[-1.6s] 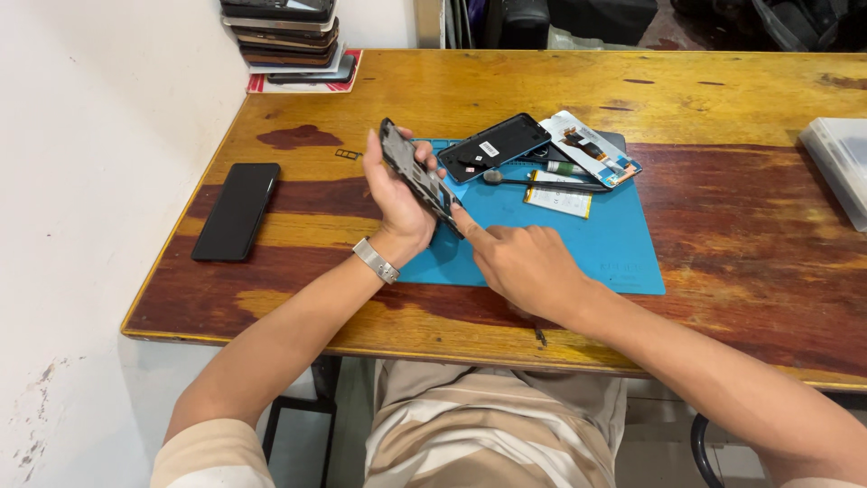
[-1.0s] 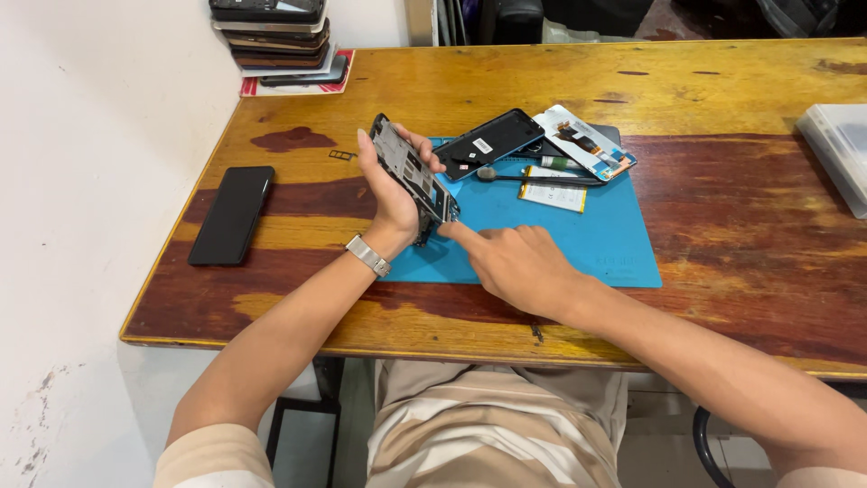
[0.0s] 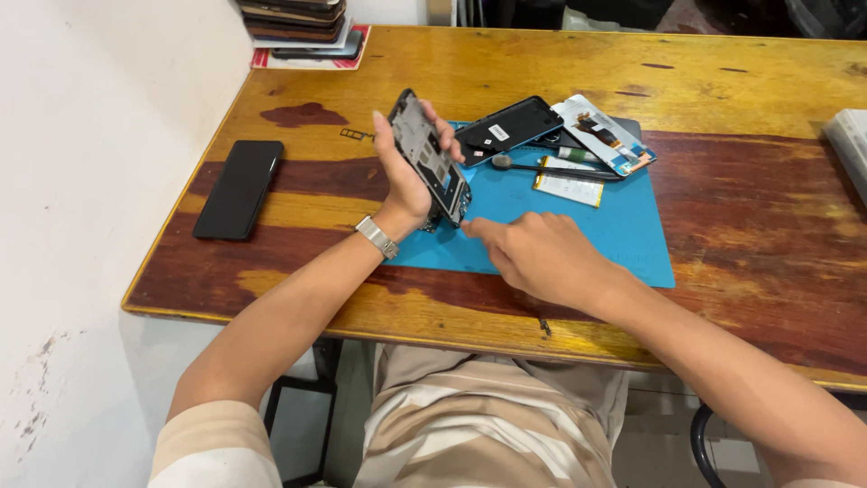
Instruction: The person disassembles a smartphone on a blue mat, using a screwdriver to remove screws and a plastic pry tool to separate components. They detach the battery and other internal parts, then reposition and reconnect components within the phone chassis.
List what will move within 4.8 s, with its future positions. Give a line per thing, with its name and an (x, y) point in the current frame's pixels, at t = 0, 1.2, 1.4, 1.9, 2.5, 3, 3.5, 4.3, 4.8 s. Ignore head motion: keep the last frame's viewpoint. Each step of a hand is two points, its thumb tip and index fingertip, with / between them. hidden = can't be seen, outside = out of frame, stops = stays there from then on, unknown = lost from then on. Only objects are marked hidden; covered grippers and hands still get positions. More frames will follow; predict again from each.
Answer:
gray phone chassis frame: (429, 157) (419, 150) (419, 152) (418, 152) (418, 149) (403, 134) (403, 134) (388, 123) (375, 123)
small blue circuit board: (462, 203) (460, 195) (460, 196) (461, 194) (460, 195) (447, 186) (439, 193) (445, 176) (439, 168)
left hand: (370, 113)/(432, 121) (354, 102)/(417, 116) (354, 103)/(420, 116) (351, 102)/(416, 115) (355, 98)/(421, 109) (334, 77)/(415, 84) (338, 72)/(420, 84) (304, 75)/(390, 76) (288, 79)/(370, 77)
right hand: (494, 248)/(466, 229) (489, 245)/(465, 225) (489, 244)/(467, 227) (487, 240)/(464, 223) (491, 245)/(467, 228) (491, 244)/(453, 219) (492, 241)/(447, 218) (489, 241)/(446, 212) (487, 239)/(442, 204)

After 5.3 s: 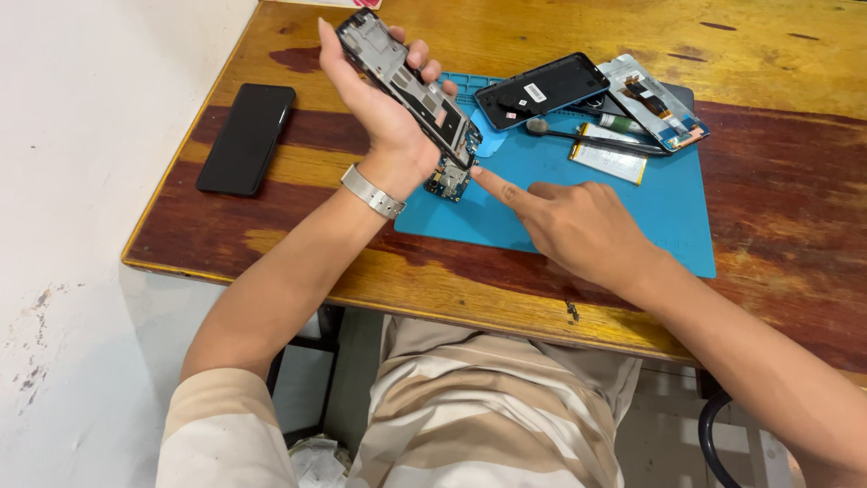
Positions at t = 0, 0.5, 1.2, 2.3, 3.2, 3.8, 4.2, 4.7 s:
gray phone chassis frame: (408, 89) (450, 104) (425, 81) (452, 84) (469, 93) (506, 133) (491, 126) (515, 139)
small blue circuit board: (471, 141) (508, 163) (503, 141) (514, 149) hidden hidden hidden hidden
left hand: (319, 35)/(398, 39) (370, 39)/(454, 54) (316, 33)/(427, 9) (363, 33)/(449, 33) (407, 40)/(466, 38) (480, 74)/(502, 85) (444, 52)/(481, 77) (487, 91)/(515, 90)
right hand: (529, 214)/(478, 167) (512, 222)/(468, 180) (512, 208)/(483, 166) (520, 202)/(488, 154) (524, 201)/(493, 151) (539, 180)/(512, 127) (536, 194)/(507, 149) (547, 180)/(528, 117)

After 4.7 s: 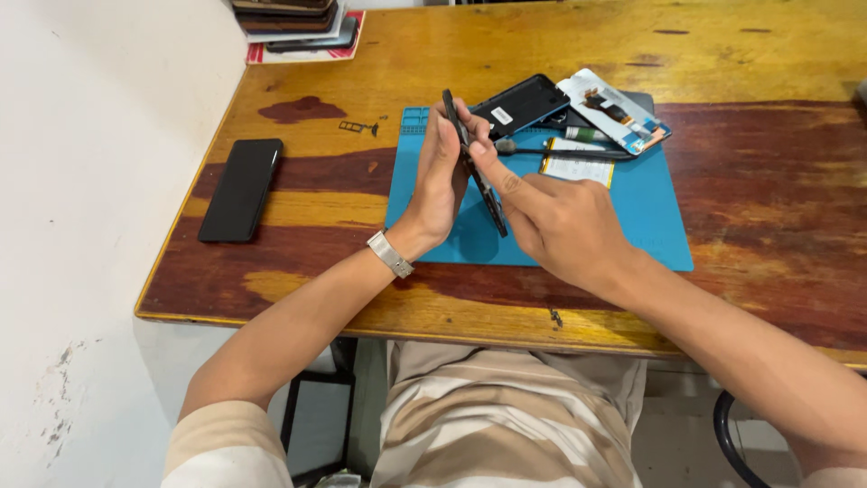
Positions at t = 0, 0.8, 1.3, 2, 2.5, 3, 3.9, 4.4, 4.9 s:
gray phone chassis frame: (474, 163) (473, 175) (473, 173) (455, 162) (453, 165) (458, 168) (467, 163) (473, 164) (474, 164)
left hand: (441, 124)/(470, 119) (438, 134)/(486, 131) (429, 116)/(507, 128) (394, 111)/(441, 121) (400, 112)/(445, 126) (404, 112)/(450, 130) (422, 118)/(464, 136) (446, 134)/(482, 148) (440, 132)/(483, 147)
right hand: (508, 197)/(477, 144) (507, 203)/(471, 158) (493, 225)/(456, 185) (495, 223)/(460, 180) (497, 222)/(462, 182) (495, 220)/(464, 176) (498, 215)/(466, 171) (502, 215)/(468, 167) (504, 214)/(470, 166)

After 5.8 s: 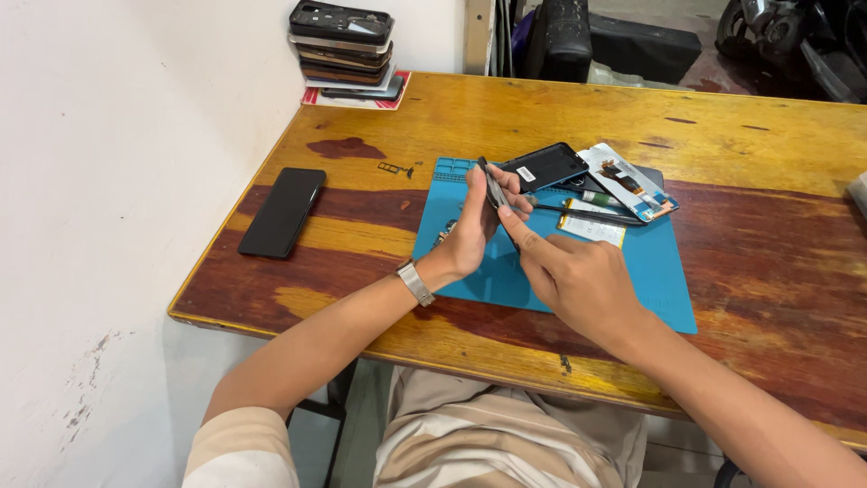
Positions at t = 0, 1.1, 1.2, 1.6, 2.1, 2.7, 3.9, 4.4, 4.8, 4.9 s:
gray phone chassis frame: (500, 203) (488, 201) (488, 202) (478, 199) (468, 190) (466, 191) (461, 189) stops
left hand: (471, 168)/(508, 188) (443, 157)/(483, 169) (463, 161)/(487, 172) (494, 164)/(478, 158) (474, 154)/(462, 154) (469, 152)/(463, 154) (464, 149)/(462, 161) (458, 147)/(459, 161) (455, 144)/(456, 165) (454, 140)/(456, 167)
right hand: (526, 255)/(504, 211) (526, 262)/(496, 231) (525, 261)/(496, 226) (529, 262)/(501, 235) (521, 261)/(492, 229) (531, 270)/(498, 245) (527, 269)/(496, 246) stops

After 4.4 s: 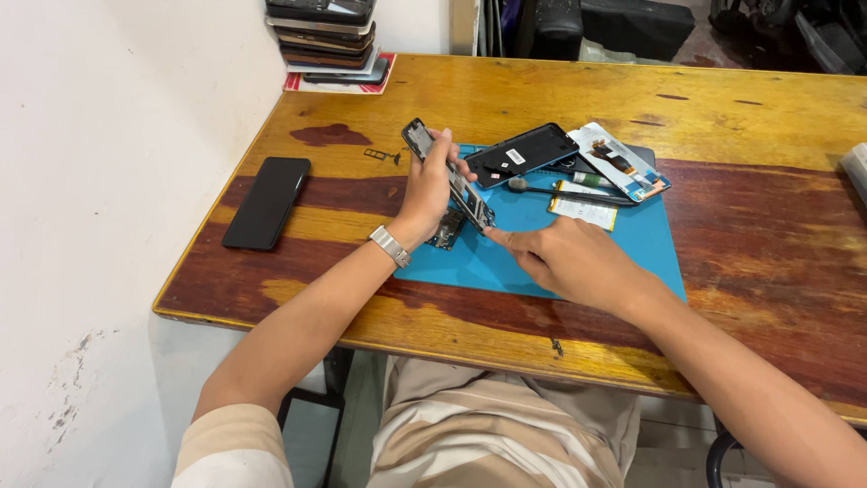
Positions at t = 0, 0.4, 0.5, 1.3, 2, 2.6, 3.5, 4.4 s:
gray phone chassis frame: (448, 175) (447, 176) (447, 176) (432, 162) (437, 165) (437, 167) (424, 166) (447, 140)
slim metal tool with red handle: hidden hidden hidden (512, 241) (480, 261) (479, 252) (485, 240) hidden
left hand: (446, 132)/(448, 147) (443, 129)/(445, 151) (442, 125)/(445, 152) (364, 102)/(445, 117) (370, 101)/(461, 112) (369, 109)/(451, 118) (358, 124)/(420, 132) (461, 121)/(445, 123)
right hand: (524, 257)/(489, 233) (525, 256)/(489, 234) (525, 257)/(490, 237) (498, 249)/(496, 229) (483, 273)/(480, 257) (484, 264)/(482, 248) (489, 254)/(492, 244) (522, 196)/(515, 179)

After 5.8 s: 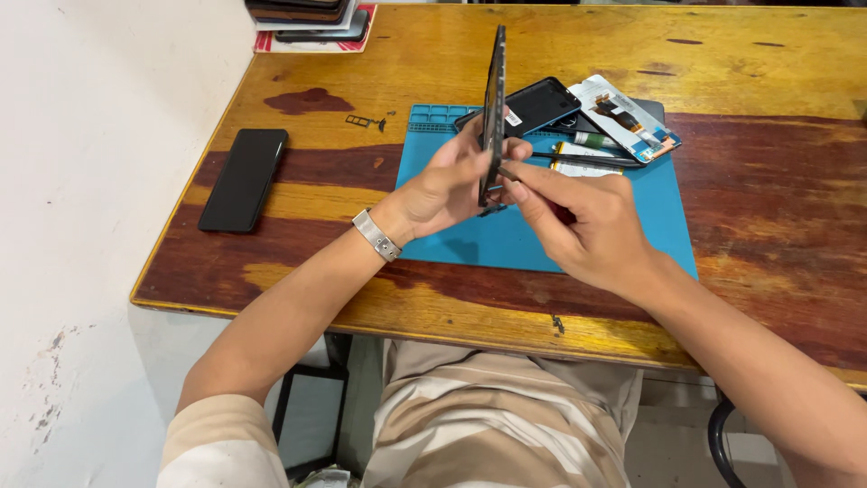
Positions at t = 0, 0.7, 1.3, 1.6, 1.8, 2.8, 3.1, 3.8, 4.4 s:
gray phone chassis frame: (493, 119) (455, 135) (474, 157) (494, 175) (504, 192) (501, 231) stops
small blue circuit board: (493, 207) (528, 201) (555, 196) (568, 208) (577, 214) (587, 216) (575, 207) (568, 218) (555, 201)
slim metal tool with red handle: (511, 176) (578, 127) (578, 165) (582, 166) (584, 173) (591, 170) (589, 161) (576, 170) (576, 154)
left hand: (487, 154)/(508, 123) (477, 124)/(496, 107) (472, 111)/(438, 75) (501, 131)/(462, 101) (503, 143)/(474, 124) (506, 235)/(439, 207) (546, 246)/(529, 177) (550, 213)/(548, 204) (551, 205)/(541, 202)
right hand: (516, 188)/(505, 165) (562, 135)/(552, 134) (550, 174)/(566, 193) (563, 187)/(572, 206) (570, 196)/(586, 212) (582, 197)/(589, 207) (573, 184)/(568, 196) (554, 199)/(558, 207) (579, 155)/(564, 182)

